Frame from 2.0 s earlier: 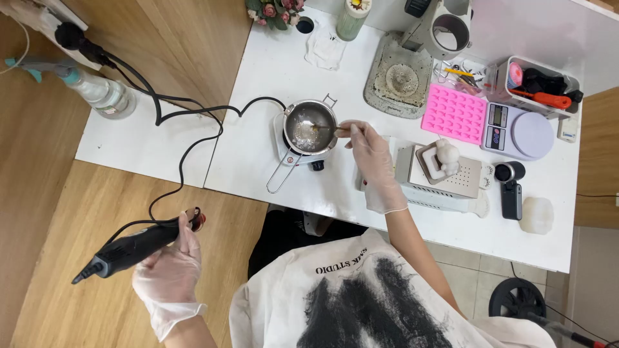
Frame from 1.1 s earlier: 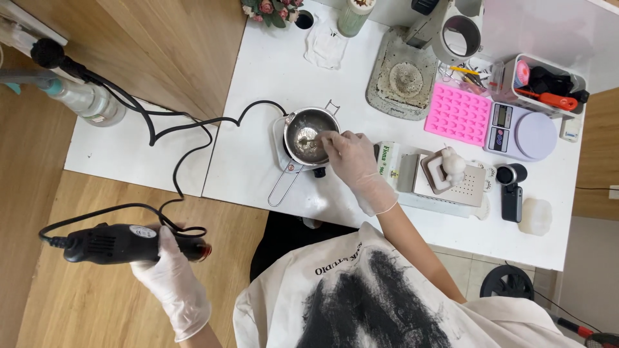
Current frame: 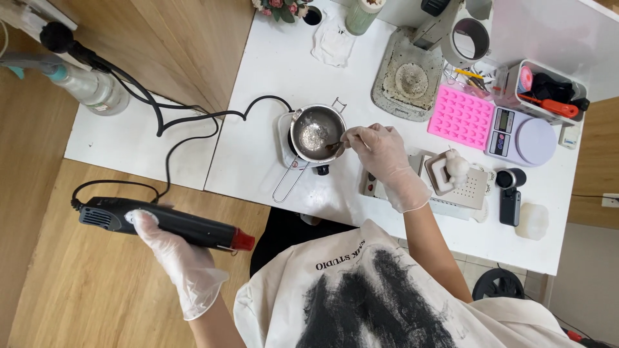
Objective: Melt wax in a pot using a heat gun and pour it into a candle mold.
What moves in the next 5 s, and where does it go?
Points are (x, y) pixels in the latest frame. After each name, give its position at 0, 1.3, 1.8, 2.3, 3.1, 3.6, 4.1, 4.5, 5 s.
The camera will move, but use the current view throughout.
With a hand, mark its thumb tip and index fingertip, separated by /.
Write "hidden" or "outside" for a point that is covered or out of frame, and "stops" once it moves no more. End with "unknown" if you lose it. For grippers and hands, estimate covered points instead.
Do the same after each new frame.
black heat gun with red nozzle: (164, 224) (301, 110) (305, 94) (302, 105) (236, 161) (225, 196) (221, 193) (230, 190) (291, 127)
left hand: (138, 215)/(164, 208) (333, 95)/(316, 90) (334, 80)/(316, 72) (327, 89)/(309, 81) (258, 140)/(249, 143) (247, 186)/(237, 194) (244, 184)/(234, 189) (253, 183)/(244, 185) (290, 103)/(291, 110)
right hand: (351, 140)/(346, 140) (360, 153)/(355, 151) (359, 152)/(355, 150) (360, 153)/(355, 152) (361, 150)/(357, 145) (356, 138)/(354, 137) (349, 137)/(345, 139) (353, 131)/(349, 132) (349, 126)/(349, 130)

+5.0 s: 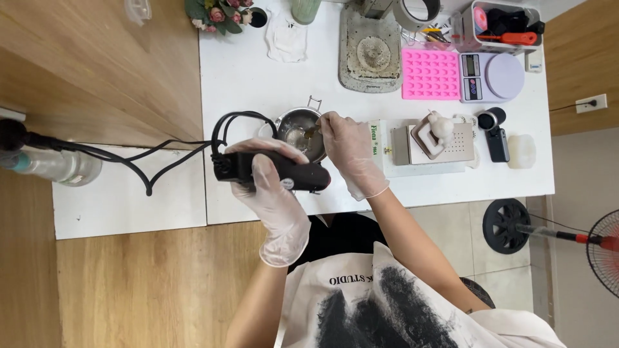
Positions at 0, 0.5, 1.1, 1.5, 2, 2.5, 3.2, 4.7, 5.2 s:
black heat gun with red nozzle: (271, 171) (284, 139) (258, 127) (261, 129) (265, 133) (232, 163) (268, 200) (236, 268) (259, 246)
small gold stirring spoon: (314, 130) (321, 120) hidden hidden hidden (308, 138) stops
left hand: (262, 152)/(262, 146) (307, 123)/(289, 117) (268, 107)/(256, 104) (279, 111)/(257, 110) (289, 117)/(274, 115) (235, 160)/(226, 146) (273, 191)/(256, 188) (223, 249)/(223, 256) (261, 216)/(257, 210)
right hand: (322, 120)/(323, 123) (324, 116)/(326, 119) (303, 115)/(307, 112) (303, 111)/(307, 113) (305, 123)/(308, 122) (323, 151)/(316, 142) (347, 163)/(352, 146) (328, 137)/(328, 108) (334, 131)/(321, 105)

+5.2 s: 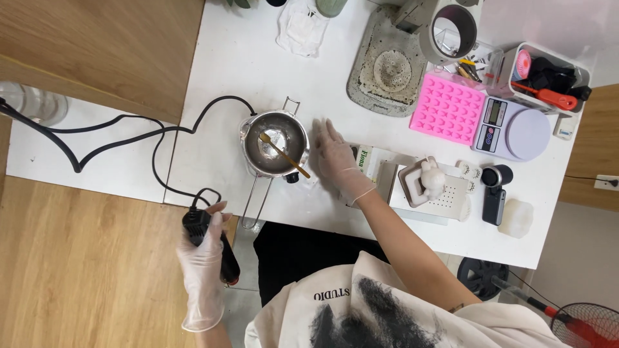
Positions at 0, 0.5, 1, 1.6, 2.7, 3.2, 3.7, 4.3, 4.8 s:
black heat gun with red nozzle: (211, 246) (207, 241) (234, 229) (236, 232) (227, 228) (232, 226) stops
steel melting pot with wire handle: (276, 143) (276, 143) (278, 138) (288, 138) (275, 134) (279, 131) (278, 133) stops
left hand: (221, 215)/(220, 208) (215, 210)/(213, 203) (260, 203)/(267, 196) (248, 195)/(256, 204) (217, 192)/(224, 202) (223, 189)/(233, 198) (226, 192)/(232, 199) stops
right hand: (324, 147)/(319, 118) (332, 146)/(326, 121) (328, 136)/(331, 137) (334, 162)/(321, 142) (327, 160)/(330, 138) (307, 132)/(311, 129) (367, 103)/(368, 98) (308, 192)/(306, 185) (321, 188)/(323, 175)

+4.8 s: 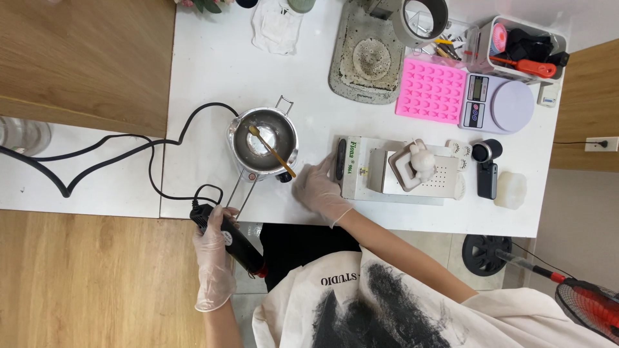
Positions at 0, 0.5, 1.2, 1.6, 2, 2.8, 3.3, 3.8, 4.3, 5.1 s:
black heat gun with red nozzle: (230, 240) (229, 239) (229, 239) (226, 238) (227, 235) (226, 236) (228, 234) (231, 234) (233, 232) (190, 253)
steel melting pot with wire handle: (264, 141) (263, 139) (263, 140) (259, 136) (259, 138) (257, 141) (257, 139) (261, 139) (261, 140) (288, 163)
left hand: (219, 207)/(226, 214) (219, 206)/(224, 213) (218, 206)/(224, 211) (216, 204)/(222, 210) (219, 201)/(229, 208) (221, 203)/(228, 209) (224, 200)/(229, 206) (227, 199)/(230, 204) (230, 200)/(236, 203) (184, 222)/(188, 227)
right hand: (313, 186)/(313, 173) (302, 203)/(294, 200) (292, 195)/(302, 191) (312, 188)/(315, 184) (326, 156)/(323, 144) (290, 198)/(323, 169) (303, 192)/(318, 172) (333, 167)/(327, 168) (270, 125)/(275, 121) (316, 143)/(317, 150)

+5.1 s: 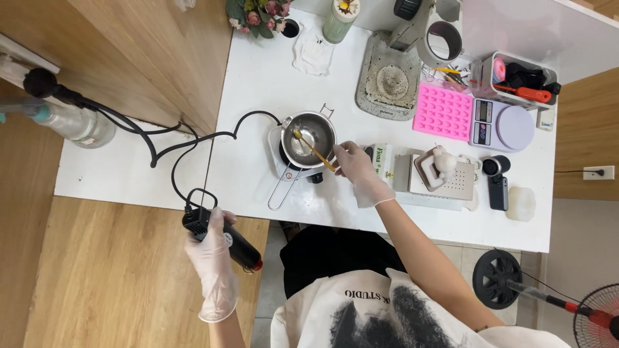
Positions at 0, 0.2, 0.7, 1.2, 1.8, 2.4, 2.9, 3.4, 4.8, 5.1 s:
black heat gun with red nozzle: (223, 239) (224, 244) (244, 246) (283, 150) (288, 134) (287, 134) (289, 136) (284, 135) (292, 159) (295, 157)
small gold stirring spoon: (314, 151) (314, 151) (314, 151) (335, 178) (342, 175) stops
left hand: (219, 209)/(222, 216) (217, 214)/(218, 220) (238, 216)/(236, 219) (289, 123)/(284, 125) (310, 118)/(295, 117) (307, 116)/(294, 120) (309, 117)/(294, 119) (304, 116)/(289, 119) (314, 141)/(297, 140) (313, 141)/(300, 137)
right hand: (335, 145)/(334, 154) (336, 143)/(334, 153) (332, 158)/(332, 166) (334, 177)/(340, 186) (334, 179)/(338, 188) (337, 180)/(342, 189) (339, 181)/(343, 191) (337, 181)/(341, 190) stops

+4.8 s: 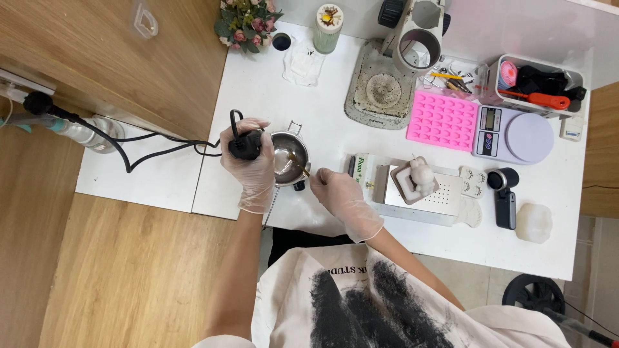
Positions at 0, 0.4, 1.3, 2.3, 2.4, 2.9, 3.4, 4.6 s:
black heat gun with red nozzle: (247, 146) (249, 144) (253, 144) (309, 184) (308, 183) (297, 178) (279, 165) (276, 172)
small gold stirring spoon: (301, 166) (301, 166) (302, 167) hidden hidden (317, 167) (311, 166) (311, 168)
left hand: (269, 132)/(251, 129) (270, 131)/(252, 126) (273, 131)/(257, 126) (333, 210)/(330, 187) (332, 208)/(330, 185) (315, 181)/(303, 165) (298, 162)/(284, 148) (297, 165)/(282, 153)
right hand: (311, 178)/(318, 183) (311, 179)/(319, 184) (312, 178)/(319, 184) (327, 191)/(326, 178) (329, 192)/(326, 178) (326, 172)/(331, 176) (316, 166)/(328, 173) (312, 187)/(299, 194)

